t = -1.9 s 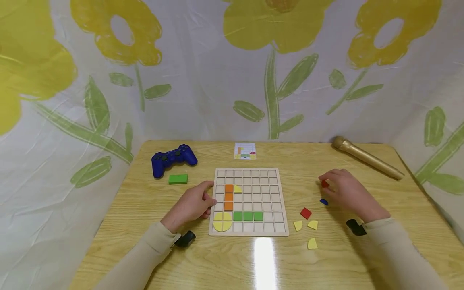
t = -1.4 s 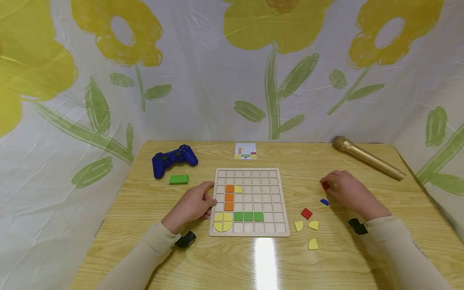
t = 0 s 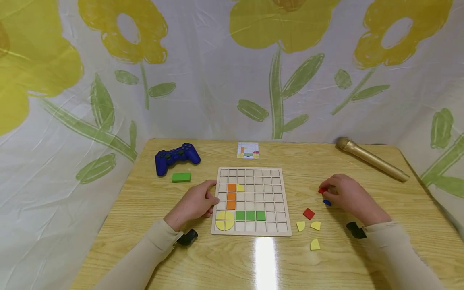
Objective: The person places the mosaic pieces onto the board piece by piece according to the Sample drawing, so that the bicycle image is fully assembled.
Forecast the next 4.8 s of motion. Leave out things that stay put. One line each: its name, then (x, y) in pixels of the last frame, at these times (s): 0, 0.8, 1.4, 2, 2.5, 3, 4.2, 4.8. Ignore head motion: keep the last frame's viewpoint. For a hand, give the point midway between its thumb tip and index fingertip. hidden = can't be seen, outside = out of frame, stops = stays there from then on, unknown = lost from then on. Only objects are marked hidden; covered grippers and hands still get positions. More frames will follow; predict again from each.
red quarter-circle mosaic piece: (321, 191) (275, 204) (270, 206) stops
red square mosaic piece: (309, 213) hidden hidden hidden hidden hidden (300, 207) (281, 204)
right hand: (313, 192) (268, 205) (263, 207) (263, 207) (263, 207) (294, 210) (290, 207) (271, 204)

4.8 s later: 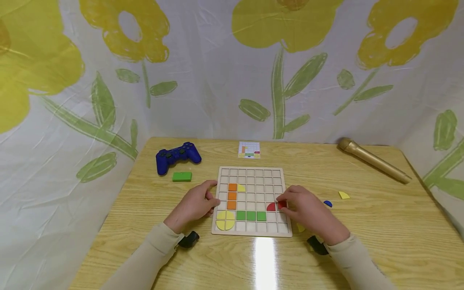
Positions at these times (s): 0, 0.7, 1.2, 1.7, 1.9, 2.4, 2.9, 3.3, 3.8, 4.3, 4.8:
yellow quarter-circle mosaic piece: (316, 226) (316, 226) (316, 226) (316, 226) (316, 226) (316, 226) (316, 226) (316, 224) (312, 221) (279, 213) (272, 217)
right hand: (272, 205) (271, 207) (271, 206) (271, 207) (272, 206) (295, 207) (309, 221) (307, 224) (303, 220) (273, 214) (264, 217)

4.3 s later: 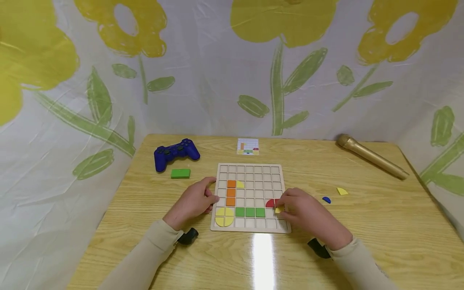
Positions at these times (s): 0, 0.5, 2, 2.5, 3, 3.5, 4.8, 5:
yellow quarter-circle mosaic piece: (342, 191) (342, 191) (342, 191) (342, 191) (342, 191) (341, 191) (324, 196) (310, 200)
right hand: (272, 210) (263, 213) (264, 214) (269, 211) (318, 196) (331, 191) (315, 197) (302, 200)

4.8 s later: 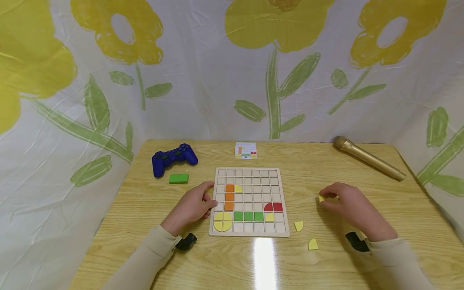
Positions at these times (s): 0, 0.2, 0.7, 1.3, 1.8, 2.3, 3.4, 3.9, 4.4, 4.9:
yellow quarter-circle mosaic piece: (322, 198) (308, 202) (284, 212) (278, 217) stops
right hand: (313, 199) (299, 203) (276, 213) (271, 217) (270, 216) (271, 217) (300, 229) (306, 242) (300, 242) (298, 244)

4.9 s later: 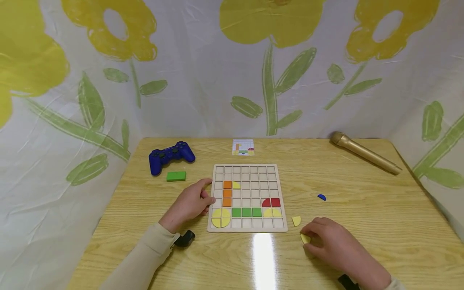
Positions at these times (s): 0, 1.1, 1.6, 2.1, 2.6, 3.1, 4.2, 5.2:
yellow quarter-circle mosaic piece: (305, 238) (268, 221) stops
yellow quarter-circle mosaic piece: (297, 221) hidden hidden hidden hidden (296, 220) (293, 221) (279, 219)
right hand: (295, 239) (262, 222) (263, 222) (264, 221) (286, 216) (292, 221) (284, 221) (273, 220)

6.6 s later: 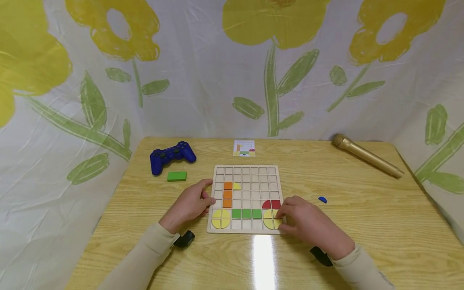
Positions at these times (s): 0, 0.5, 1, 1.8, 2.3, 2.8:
blue semicircle mosaic piece: (323, 199) (323, 199) (322, 197) (306, 191) (276, 203) (252, 219)
right hand: (274, 222) (305, 215) (317, 205) (295, 193) (270, 203) (245, 220)

